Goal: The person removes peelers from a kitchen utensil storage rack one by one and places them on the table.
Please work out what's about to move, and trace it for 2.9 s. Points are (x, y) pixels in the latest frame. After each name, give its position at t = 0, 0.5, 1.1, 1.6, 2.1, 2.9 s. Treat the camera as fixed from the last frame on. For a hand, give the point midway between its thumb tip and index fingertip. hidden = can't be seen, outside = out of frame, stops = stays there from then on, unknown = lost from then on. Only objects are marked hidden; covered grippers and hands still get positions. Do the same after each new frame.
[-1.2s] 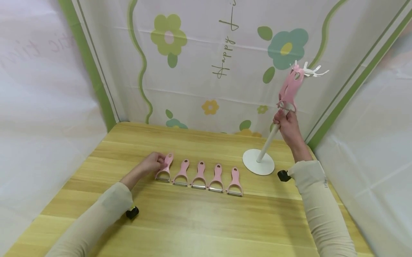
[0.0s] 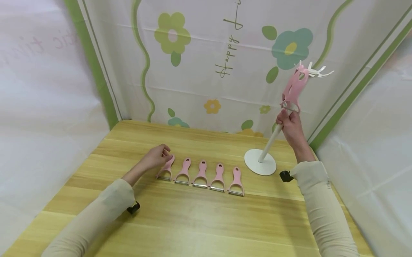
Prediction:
left hand: (170, 154) (188, 148) (215, 139) (239, 125) (259, 111) (293, 89)

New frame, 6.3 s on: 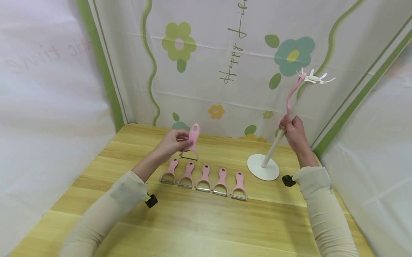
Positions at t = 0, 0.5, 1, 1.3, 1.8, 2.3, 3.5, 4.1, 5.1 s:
pink peeler: (192, 142) (187, 145) (177, 147) (172, 150) (159, 157) (155, 162) (172, 162) stops
left hand: (193, 141) (182, 147) (171, 151) (165, 154) (155, 159) (151, 164) (164, 155) (191, 144) (225, 127)

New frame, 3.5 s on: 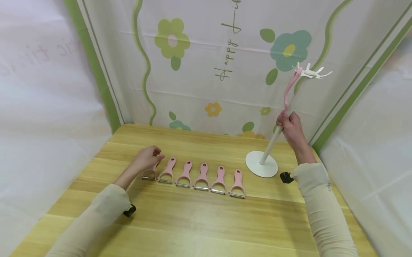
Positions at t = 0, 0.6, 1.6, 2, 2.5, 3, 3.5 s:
left hand: (161, 155) (187, 143) (221, 126) (236, 119) (254, 111) (279, 94) (296, 80)

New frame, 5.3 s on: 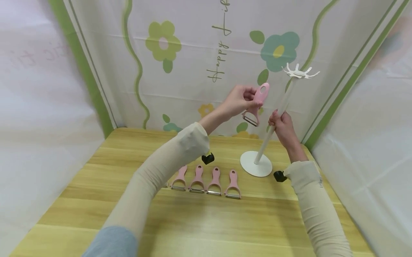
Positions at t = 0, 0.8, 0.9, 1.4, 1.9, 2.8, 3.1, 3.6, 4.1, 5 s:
pink peeler: (256, 104) (233, 113) (229, 114) (210, 120) (199, 125) (174, 137) (165, 141) (153, 148) (143, 155) (129, 166)
left hand: (264, 100) (239, 110) (234, 110) (214, 117) (201, 123) (175, 134) (165, 138) (153, 145) (142, 152) (128, 161)

